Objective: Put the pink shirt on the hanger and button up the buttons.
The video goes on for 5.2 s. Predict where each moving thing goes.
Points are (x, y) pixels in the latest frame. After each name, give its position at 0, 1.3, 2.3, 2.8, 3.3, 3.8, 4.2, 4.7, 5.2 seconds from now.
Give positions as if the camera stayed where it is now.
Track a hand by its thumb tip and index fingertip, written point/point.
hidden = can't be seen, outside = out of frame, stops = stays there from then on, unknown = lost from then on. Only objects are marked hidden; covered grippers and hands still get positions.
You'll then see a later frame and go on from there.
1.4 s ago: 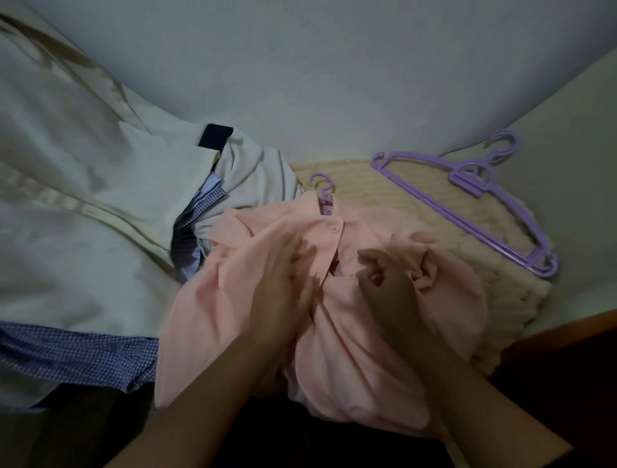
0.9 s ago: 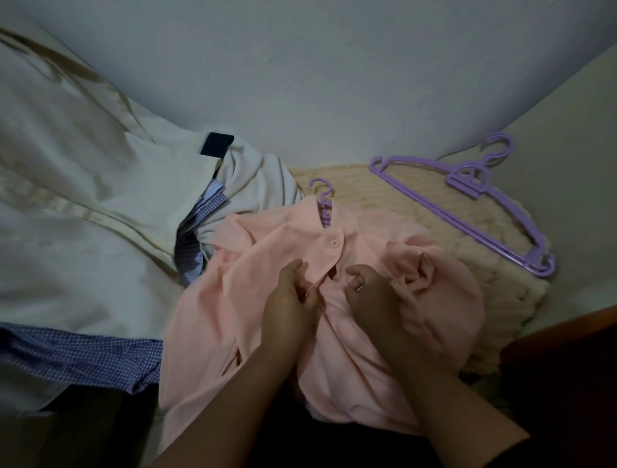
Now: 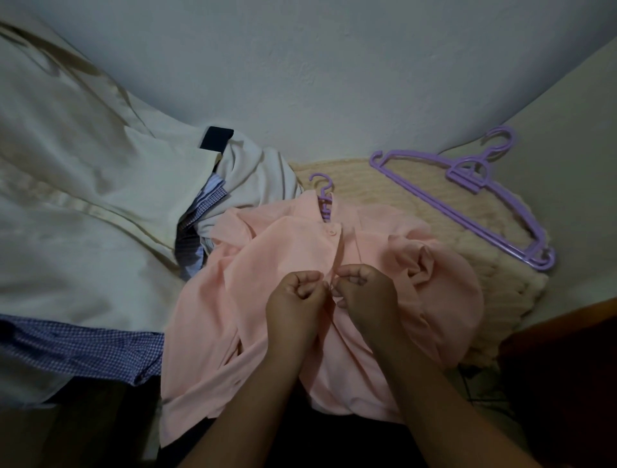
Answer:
left hand: (322, 281)/(319, 277) (325, 286)/(312, 273) (310, 228)/(296, 192) (319, 263)/(308, 229) (320, 258)/(310, 238) (323, 263)/(311, 240) (322, 258)/(318, 237) (330, 270)/(322, 246) (321, 272)/(310, 251)
right hand: (338, 283)/(334, 273) (341, 282)/(327, 280) (353, 212)/(349, 202) (350, 262)/(347, 247) (353, 260)/(344, 253) (341, 261)/(337, 248) (343, 260)/(338, 250) (341, 261)/(334, 250) (350, 267)/(338, 255)

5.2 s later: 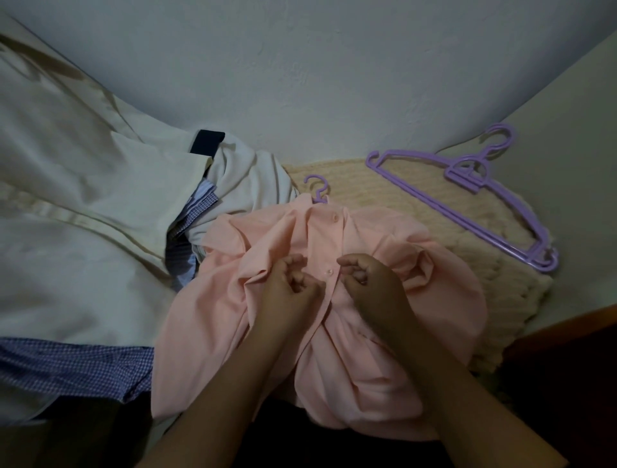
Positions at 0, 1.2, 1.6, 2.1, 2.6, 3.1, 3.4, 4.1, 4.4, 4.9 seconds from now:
pink button-up shirt: (326, 314) (324, 309) (323, 309) (324, 307) (323, 306) (324, 306) (325, 305) (328, 296) (325, 287) (325, 284)
purple plastic hanger: (319, 200) (319, 200) (319, 200) (319, 200) (319, 200) (319, 200) (319, 200) (319, 200) (321, 207) (320, 214)
left hand: (317, 280)/(305, 258) (312, 325)/(300, 306) (320, 334)/(299, 308) (326, 343)/(322, 335) (318, 330)/(325, 337) (319, 331)/(323, 340) (317, 328)/(322, 336) (303, 172)/(304, 172) (326, 195)/(320, 163) (320, 208)/(314, 172)
right hand: (347, 273)/(335, 261) (330, 331)/(335, 328) (335, 332)/(333, 329) (335, 331)/(324, 328) (350, 334)/(328, 328) (341, 332)/(328, 320) (345, 332)/(333, 319) (355, 195)/(349, 185) (346, 184)/(340, 176) (348, 184)/(343, 176)

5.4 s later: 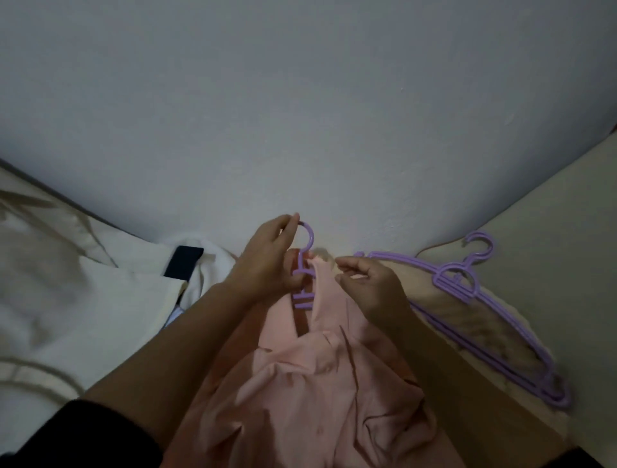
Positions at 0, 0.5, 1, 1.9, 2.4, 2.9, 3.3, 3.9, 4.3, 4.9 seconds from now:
pink button-up shirt: (310, 396) outside outside outside outside outside outside outside outside outside
purple plastic hanger: (304, 285) (315, 147) (295, 456) (297, 388) (303, 400) (301, 409) (294, 418) (291, 398) (302, 391) (302, 369)
left hand: (302, 281)/(290, 221) (321, 98)/outside (297, 341)/(227, 84) (286, 370)/(258, 323) (278, 394)/(280, 364) (253, 411)/(277, 399) (234, 432)/(253, 381) (237, 429)/(247, 403) (305, 416)/(297, 362) (304, 391)/(290, 326)
right hand: (339, 275)/(337, 259) (378, 55)/(382, 2) (372, 333)/(367, 257) (322, 361)/(333, 333) (328, 395)/(314, 368) (330, 397)/(320, 390) (346, 387)/(334, 385) (349, 408)/(337, 391) (342, 395)/(337, 384) (351, 392)/(346, 376)

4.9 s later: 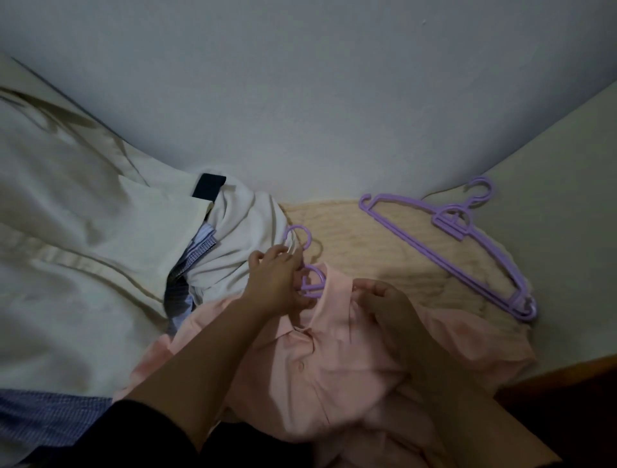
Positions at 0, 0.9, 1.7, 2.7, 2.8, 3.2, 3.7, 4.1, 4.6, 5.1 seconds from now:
pink button-up shirt: (328, 386) (327, 187) (314, 164) (361, 180) (368, 177) (388, 168) (397, 169) (390, 169) (371, 174) (324, 177)

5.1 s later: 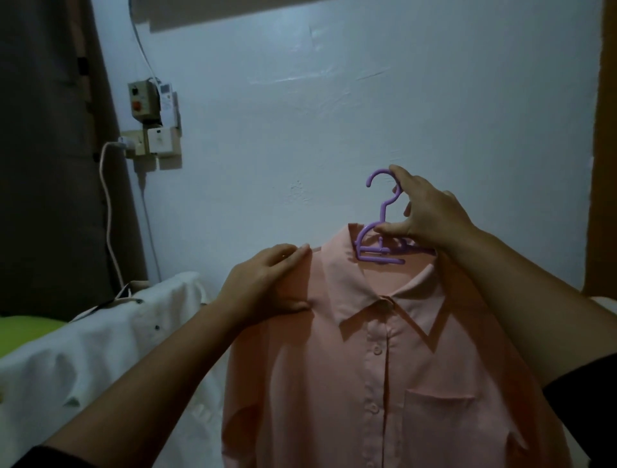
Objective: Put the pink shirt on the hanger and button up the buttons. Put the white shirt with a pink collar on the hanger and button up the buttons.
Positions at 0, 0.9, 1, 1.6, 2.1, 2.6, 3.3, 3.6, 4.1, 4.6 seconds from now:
pink button-up shirt: (376, 371) (194, 357) (179, 365) (164, 397) (166, 412) stops
purple plastic hanger: (380, 242) (147, 237) (126, 245) hidden hidden hidden hidden hidden hidden hidden
white shirt with pink collar: hidden hidden hidden hidden (305, 443) (305, 443) (318, 427) (341, 426) (369, 433) (359, 437)
left hand: (308, 304)/(306, 245) (119, 294)/(87, 254) (102, 297)/(65, 261) (108, 322)/(94, 306) (233, 370)/(225, 347) (302, 405)/(294, 380) (315, 421)/(304, 400) (351, 450)/(339, 411) outside/(392, 451) (346, 467)/(335, 431)
right hand: (375, 227)/(387, 170) (176, 295)/(195, 275) (163, 303)/(180, 282) (148, 328)/(162, 309) (241, 371)/(252, 352) (327, 409)/(336, 392) (328, 422)/(330, 427) (391, 434)/(391, 444) outside outside

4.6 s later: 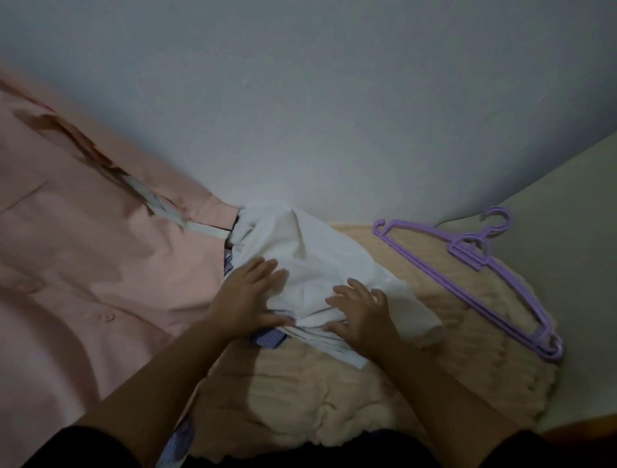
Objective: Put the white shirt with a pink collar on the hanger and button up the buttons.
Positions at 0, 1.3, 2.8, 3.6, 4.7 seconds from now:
white shirt with pink collar: (313, 280) (334, 280) (342, 302) (375, 292) hidden
left hand: (296, 318)/(283, 275) (270, 278)/(245, 240) (314, 245)/(311, 231) (340, 205)/(327, 208) unknown
right hand: (325, 325)/(329, 316) (265, 278)/(261, 243) (328, 234)/(326, 224) (412, 188)/(390, 198) unknown

